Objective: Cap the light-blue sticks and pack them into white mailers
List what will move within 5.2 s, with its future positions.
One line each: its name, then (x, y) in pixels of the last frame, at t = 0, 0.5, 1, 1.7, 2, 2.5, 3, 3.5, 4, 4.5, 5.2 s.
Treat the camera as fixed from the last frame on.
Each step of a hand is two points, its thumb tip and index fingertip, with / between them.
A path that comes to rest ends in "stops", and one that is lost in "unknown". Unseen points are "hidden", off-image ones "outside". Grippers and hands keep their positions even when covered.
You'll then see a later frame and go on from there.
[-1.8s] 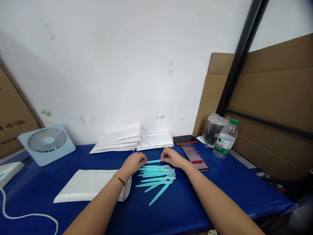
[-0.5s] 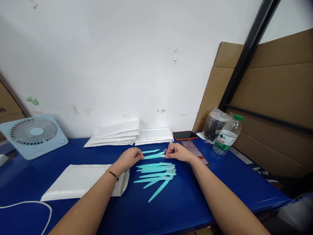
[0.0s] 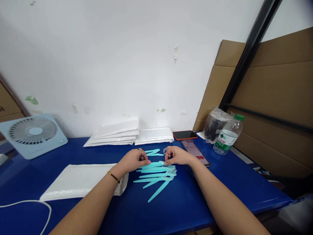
light-blue stick: hidden hidden hidden (157, 169) (157, 167) (150, 159) hidden hidden hidden hidden hidden
light-blue stick: hidden hidden hidden (157, 172) (157, 172) (157, 172) (157, 172) (150, 161) hidden hidden hidden
left hand: (151, 162)/(146, 162) (147, 160)/(144, 158) (145, 159)/(141, 159) (147, 160)/(144, 159) (150, 168)/(148, 168) (144, 159)/(142, 161) (151, 168)/(148, 165) (146, 164)/(144, 161) (150, 168)/(147, 168) (151, 178)/(148, 175) (157, 176)/(152, 170)
right hand: (167, 165)/(167, 163) (170, 155)/(170, 154) (171, 155)/(172, 153) (170, 157)/(171, 155) (172, 170)/(172, 166) (168, 157)/(167, 153) (171, 161)/(171, 159) (172, 159)/(172, 156) (171, 171)/(171, 169) (170, 166)/(170, 164) (174, 171)/(172, 165)

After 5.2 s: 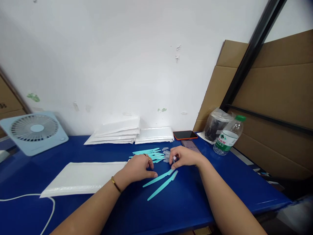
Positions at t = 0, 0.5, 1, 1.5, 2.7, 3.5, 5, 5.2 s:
light-blue stick: (162, 187) (162, 187) (156, 178) (152, 177) stops
light-blue stick: (158, 178) (151, 162) hidden hidden hidden hidden hidden hidden
left hand: (157, 175)/(152, 169) (150, 166)/(145, 163) (152, 180)/(149, 179) (158, 170)/(154, 154) (153, 157)/(154, 148) (148, 158)/(148, 158) (143, 148)/(141, 153) (145, 149)/(145, 154)
right hand: (173, 170)/(172, 165) (174, 160)/(174, 156) (176, 173)/(175, 169) (169, 150)/(163, 149) (167, 150)/(166, 151) (167, 154)/(167, 153) (165, 149)/(163, 149) (161, 151)/(159, 152)

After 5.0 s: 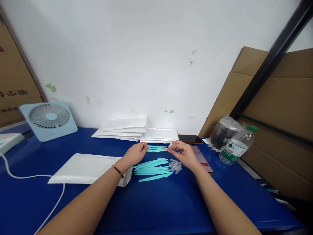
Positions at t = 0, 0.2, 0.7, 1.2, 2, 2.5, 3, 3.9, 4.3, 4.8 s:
left hand: (148, 147)/(146, 152) (151, 148)/(149, 153) (153, 163)/(150, 163) (150, 150)/(150, 152) (152, 151)/(151, 152) (150, 161)/(148, 161) (152, 156)/(151, 157) (152, 160)/(150, 161) stops
right hand: (171, 150)/(168, 150) (167, 153)/(165, 153) (177, 155)/(176, 154) (172, 149)/(170, 150) (167, 151)/(165, 151) (175, 160)/(174, 160) (166, 158)/(165, 157) (175, 158)/(176, 156) (175, 159)/(175, 160) (171, 161)/(171, 160)

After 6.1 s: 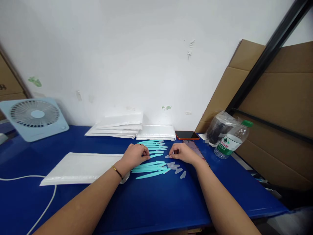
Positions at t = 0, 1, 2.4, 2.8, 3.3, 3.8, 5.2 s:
right hand: (171, 156)/(170, 156) (169, 153)/(168, 152) (172, 157)/(171, 155) (173, 161)/(173, 159) (168, 156)/(167, 157) (167, 153)/(166, 154) (174, 163)/(172, 161)

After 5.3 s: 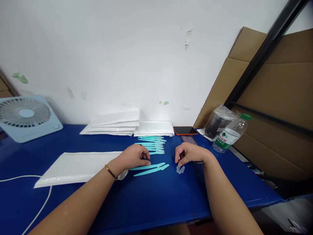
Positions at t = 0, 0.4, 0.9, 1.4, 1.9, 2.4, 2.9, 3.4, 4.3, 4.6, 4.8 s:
bunch of light-blue sticks: hidden hidden hidden hidden hidden (151, 147) (154, 147) (148, 144) (151, 151) (154, 150) (158, 148)
light-blue stick: (151, 171) (151, 171) (151, 171) (155, 170) (152, 160) (152, 158) hidden hidden hidden hidden hidden
clear plastic cap: (181, 170) (181, 170) (181, 170) (181, 170) (170, 158) (162, 157) hidden hidden hidden hidden hidden
clear plastic cap: (178, 168) (169, 155) (162, 157) hidden hidden hidden hidden hidden hidden hidden hidden
left hand: (151, 164)/(149, 161) (150, 162)/(148, 160) (150, 160)/(148, 161) (157, 171)/(155, 165) (150, 160)/(149, 162) (151, 158)/(150, 161) (153, 159)/(149, 140) (148, 152)/(142, 136) (153, 159)/(151, 142) (157, 154)/(155, 136) (165, 149)/(162, 141)
right hand: (180, 167)/(176, 163) (171, 155)/(170, 154) (166, 157)/(165, 157) (185, 172)/(179, 165) (173, 161)/(173, 159) (167, 158)/(166, 160) (163, 163)/(164, 138) (154, 156)/(154, 134) (156, 156)/(153, 148) (160, 147)/(155, 140) (165, 140)/(161, 139)

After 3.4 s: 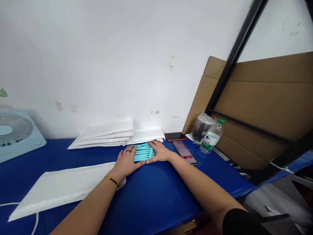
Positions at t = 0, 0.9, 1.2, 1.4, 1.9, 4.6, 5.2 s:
white padded mailer: (67, 187) (67, 187) (67, 187) (67, 187) (67, 187) (85, 186) (131, 183)
bunch of light-blue sticks: (143, 152) (147, 159) (150, 158) (154, 155) (156, 162) (214, 229) (180, 173)
left hand: (144, 161)/(137, 145) (150, 166)/(146, 150) (153, 161)/(150, 144) (161, 155)/(157, 149) (166, 160)/(162, 166) (85, 215)/(94, 164) (132, 196)/(137, 175)
right hand: (150, 164)/(148, 142) (152, 164)/(148, 156) (156, 154)/(150, 147) (160, 147)/(156, 146) (141, 156)/(151, 144) (210, 188)/(216, 207) (183, 155)/(179, 164)

